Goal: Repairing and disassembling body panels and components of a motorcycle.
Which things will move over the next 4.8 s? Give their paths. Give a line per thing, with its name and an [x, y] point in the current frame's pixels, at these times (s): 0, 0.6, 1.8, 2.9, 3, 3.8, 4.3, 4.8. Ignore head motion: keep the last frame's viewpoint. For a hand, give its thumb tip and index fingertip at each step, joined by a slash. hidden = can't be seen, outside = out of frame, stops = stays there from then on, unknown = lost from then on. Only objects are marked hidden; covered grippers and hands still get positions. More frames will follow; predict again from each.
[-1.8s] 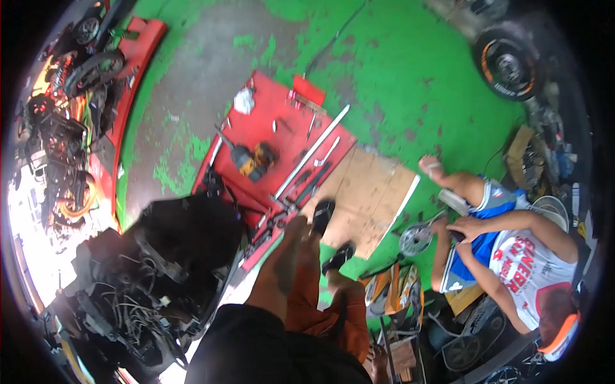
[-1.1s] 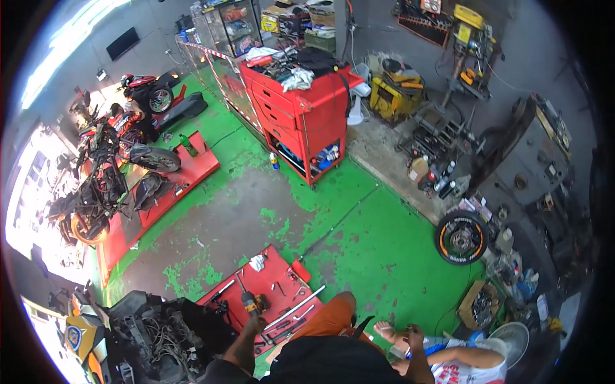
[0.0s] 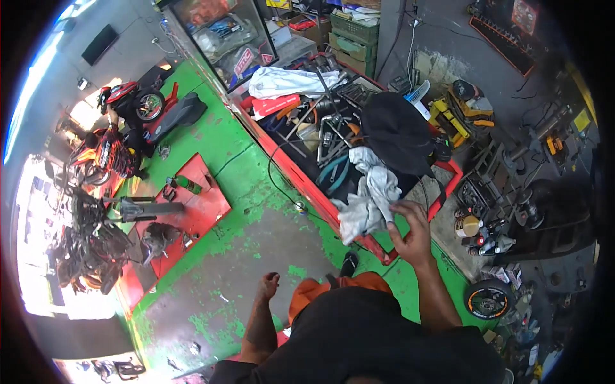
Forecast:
crumpled grey-white rag: [368, 198] [426, 187] [376, 190] stops
black fabric bag: [397, 132] [397, 132] [405, 113] [400, 135] stops
large white cloth: [291, 82] [291, 82] [291, 82] [312, 27] [308, 33] [320, 83] [320, 83] hidden
left hand: [277, 274]/[276, 273] [281, 195]/[283, 198] [269, 210]/[271, 213] [243, 208]/[246, 211] [247, 205]/[251, 207] [309, 194]/[318, 199] [305, 191]/[315, 193] [308, 193]/[321, 195]
right hand: [391, 226]/[394, 211] [450, 195]/[464, 183] [409, 143]/[404, 119] outside [312, 15]/[315, 4] [342, 182]/[358, 167] [340, 175]/[351, 159] [343, 172]/[349, 154]

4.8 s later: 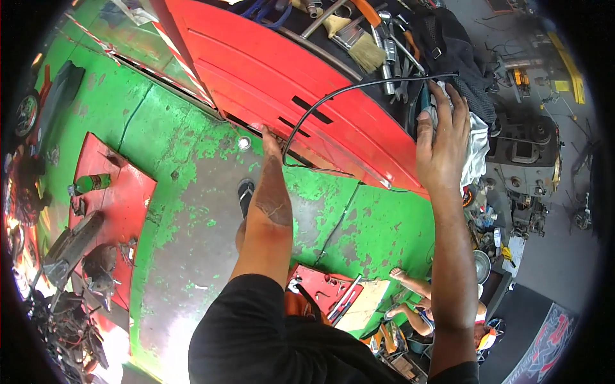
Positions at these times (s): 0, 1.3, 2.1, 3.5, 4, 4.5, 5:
red tool cart drawer: [279, 150] [251, 165] [251, 165] hidden hidden hidden hidden
red-handled screwdriver: hidden hidden [208, 210] hidden hidden [431, 256] [415, 340]
left hand: [258, 125]/[275, 121] [228, 156]/[219, 156] [219, 212]/[223, 205] [346, 191]/[342, 183] [420, 237]/[405, 232] [433, 259]/[429, 258] [415, 341]/[413, 339]
right hand: [427, 114]/[435, 84] [430, 108]/[438, 81] [427, 110]/[434, 82] [453, 254]/[460, 238] [313, 316]/[306, 316] [356, 324]/[351, 322] [368, 321]/[363, 319]

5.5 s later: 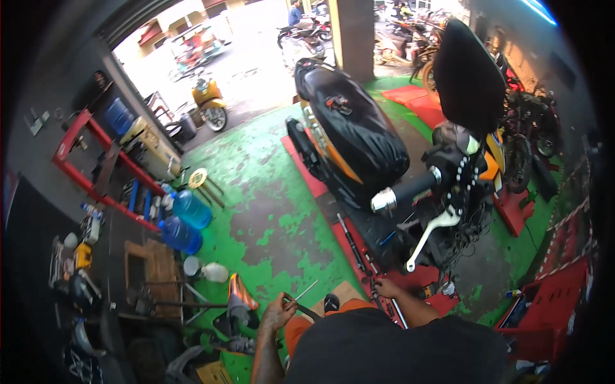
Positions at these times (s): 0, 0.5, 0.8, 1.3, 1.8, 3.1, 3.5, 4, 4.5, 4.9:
red-handled screwdriver: [296, 299] [330, 197] [368, 176] [409, 198] [412, 198] [416, 209] [413, 203] stops
left hand: [297, 307]/[291, 300] [326, 203]/[329, 197] [361, 177]/[365, 172] [404, 198]/[404, 195] [405, 197]/[408, 195] [416, 203]/[407, 203] [409, 205]/[411, 203] [412, 201]/[413, 199] stops
right hand: [374, 287]/[373, 287] [385, 300]/[385, 298] [341, 295]/[342, 293] [344, 297]/[345, 294] [286, 280]/[289, 279] [387, 220]/[390, 221] [419, 217]/[419, 216] [423, 215]/[424, 213] stops

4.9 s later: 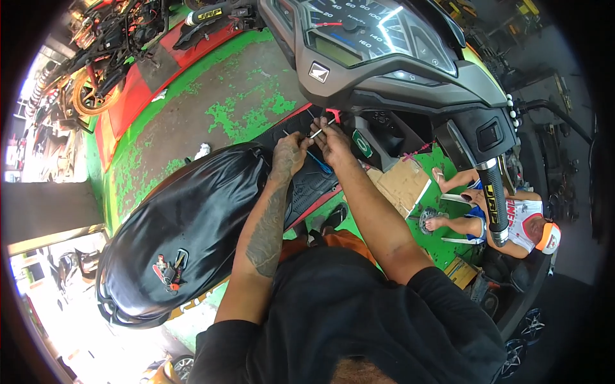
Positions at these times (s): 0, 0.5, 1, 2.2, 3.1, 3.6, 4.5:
red-handled screwdriver: [311, 136] [305, 135] [310, 138] [317, 129] [323, 129] [316, 126] [316, 125]
left hand: [310, 138]/[300, 138] [308, 143]/[297, 136] [309, 142]/[301, 140] [317, 134]/[310, 132] [331, 128]/[324, 118] [326, 128]/[321, 124] [316, 129]/[315, 126]
right hand: [324, 119]/[319, 117] [319, 121]/[315, 118] [320, 122]/[315, 122] [339, 122]/[339, 121] [346, 110]/[333, 111] [339, 112]/[330, 111] [337, 130]/[332, 135]

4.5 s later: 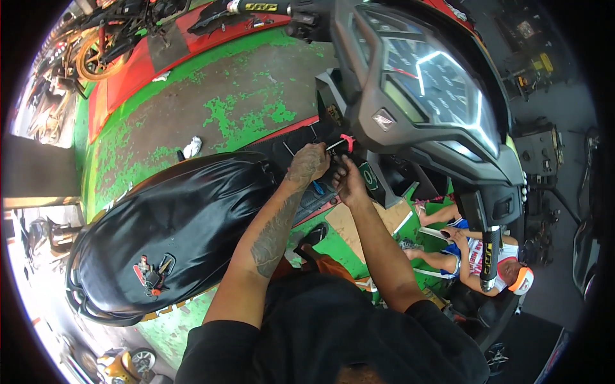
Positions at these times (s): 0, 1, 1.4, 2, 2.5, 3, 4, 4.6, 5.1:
red-handled screwdriver: [328, 148] [325, 163] [325, 163] [329, 155] [320, 153] [327, 153] [328, 149] stops
left hand: [328, 152]/[326, 149] [321, 171]/[317, 167] [322, 170]/[316, 167] [325, 161]/[320, 159] [324, 155]/[313, 149] [326, 160]/[319, 153] [327, 155]/[322, 152] [327, 157]/[323, 150] [331, 151]/[328, 141]
right hand: [347, 157]/[340, 161] [344, 153]/[340, 153] [344, 153]/[339, 152] [344, 151]/[339, 147] [341, 147]/[338, 143] [343, 146]/[336, 144] [348, 144]/[337, 148] [355, 140]/[345, 140] [354, 140]/[349, 142]

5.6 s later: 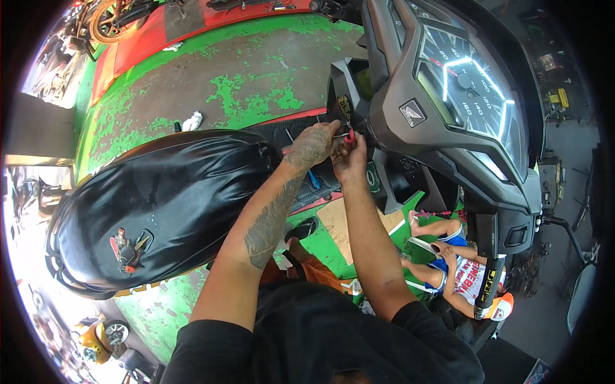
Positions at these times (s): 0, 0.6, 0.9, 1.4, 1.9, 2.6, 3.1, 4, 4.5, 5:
red-handled screwdriver: [333, 136] [298, 129] [257, 137] [243, 163] [247, 161] [266, 170] [415, 252] [451, 227] [463, 186] [492, 79]
small red luggage hook: [350, 135] [332, 151] [310, 180] [298, 164] [301, 163] [301, 163] [301, 163] hidden hidden hidden
left hand: [334, 140]/[336, 131] [313, 137]/[313, 136] [279, 148]/[281, 141] [261, 174]/[265, 159] [265, 169]/[272, 156] [280, 179]/[288, 171] [421, 254]/[420, 253] [450, 178]/[447, 175] [458, 145]/[451, 141] [454, 90]/[448, 90]
right hand: [354, 133]/[348, 135] [345, 144]/[341, 140] [318, 168]/[316, 164] [305, 169]/[305, 174] [310, 180]/[315, 177] [353, 236]/[352, 232] [399, 263]/[398, 249] [446, 227]/[443, 230] [462, 188]/[462, 191] [492, 79]/[491, 77]

